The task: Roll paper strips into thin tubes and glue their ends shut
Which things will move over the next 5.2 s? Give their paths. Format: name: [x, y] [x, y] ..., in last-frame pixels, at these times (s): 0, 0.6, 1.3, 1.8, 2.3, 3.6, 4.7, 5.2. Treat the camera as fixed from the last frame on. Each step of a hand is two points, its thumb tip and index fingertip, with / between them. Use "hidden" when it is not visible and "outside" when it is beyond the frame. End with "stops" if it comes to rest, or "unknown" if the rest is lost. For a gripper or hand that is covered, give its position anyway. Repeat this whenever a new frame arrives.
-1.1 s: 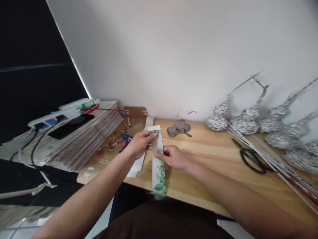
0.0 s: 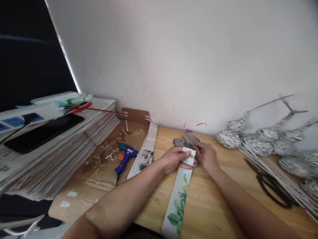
leaf-printed paper strip: [181, 186] [179, 187] [177, 183] [178, 183] [177, 183] [179, 182] [174, 182] [174, 182]
gray cloth: [187, 141] [189, 145] [195, 139] stops
left hand: [193, 153]/[195, 155] [189, 149]/[190, 149] [188, 148]/[188, 149] [189, 148]/[188, 149] [189, 149]/[187, 153] [189, 151]/[190, 152] [189, 150]/[189, 155] [191, 151]/[189, 156]
right hand: [194, 146]/[192, 145] [194, 144]/[196, 147] [190, 153]/[182, 149] [191, 145]/[185, 145] [188, 150]/[182, 148] [191, 147]/[189, 152] [189, 150]/[186, 152] [189, 149]/[189, 153]

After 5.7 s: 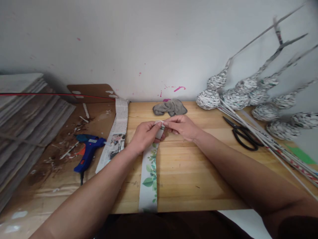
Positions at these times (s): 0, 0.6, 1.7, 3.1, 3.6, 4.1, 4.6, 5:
leaf-printed paper strip: [151, 161] [152, 161] [153, 161] [155, 161] [156, 161] [155, 161] [157, 159] [157, 159]
left hand: [164, 122]/[166, 129] [165, 125]/[166, 131] [165, 126]/[168, 130] [164, 126]/[168, 129] [167, 127]/[169, 130] stops
right hand: [164, 124]/[160, 124] [165, 122]/[164, 123] [164, 123]/[164, 125] [164, 124]/[163, 124] [164, 119]/[167, 124] [165, 122]/[164, 124] [165, 120]/[165, 122] [165, 119]/[168, 123]

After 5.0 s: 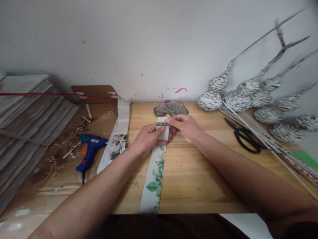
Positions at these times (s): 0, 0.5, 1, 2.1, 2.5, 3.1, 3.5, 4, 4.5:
left hand: [168, 127]/[171, 131] [168, 129]/[170, 131] [168, 129]/[170, 132] [170, 130]/[171, 131] [172, 133]/[172, 133] [171, 130]/[168, 129] [170, 128]/[168, 131] [173, 131]/[170, 132] [171, 128]/[170, 132]
right hand: [166, 120]/[169, 124] [167, 120]/[167, 124] [166, 121]/[166, 125] [165, 122]/[168, 125] [164, 121]/[167, 125] [163, 122]/[169, 126] [163, 122]/[166, 125] [163, 122]/[166, 125] [163, 125]/[162, 126]

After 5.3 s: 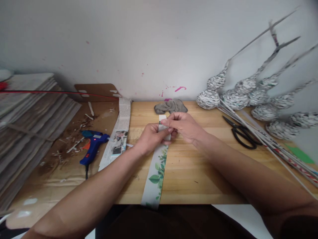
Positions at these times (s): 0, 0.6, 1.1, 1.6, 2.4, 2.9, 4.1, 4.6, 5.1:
left hand: [175, 129]/[175, 133] [173, 128]/[172, 132] [176, 130]/[176, 134] [175, 129]/[177, 133] [178, 131]/[179, 135] [176, 129]/[179, 136] [178, 133]/[180, 137] stops

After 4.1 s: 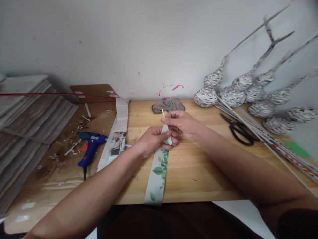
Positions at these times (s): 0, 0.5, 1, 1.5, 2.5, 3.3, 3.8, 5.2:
right hand: [161, 120]/[167, 122] [161, 121]/[169, 122] [161, 122]/[167, 124] [162, 122]/[167, 124] [162, 122]/[168, 125] [163, 120]/[163, 125] [162, 122]/[167, 126] [172, 109]/[176, 108]

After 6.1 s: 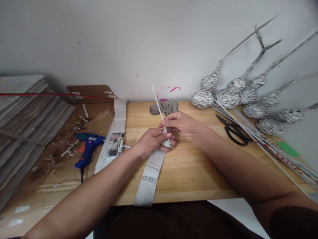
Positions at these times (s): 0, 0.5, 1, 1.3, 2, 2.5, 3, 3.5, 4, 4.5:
leaf-printed paper strip: [159, 153] [163, 146] [166, 145] [167, 145] stops
right hand: [160, 123]/[161, 126] [161, 121]/[164, 124] [162, 121]/[161, 124] [162, 120]/[162, 124] [163, 120]/[162, 124] [164, 120]/[167, 123] [164, 121]/[165, 124] [164, 120]/[165, 124] [165, 121]/[164, 126] [164, 120]/[168, 123]

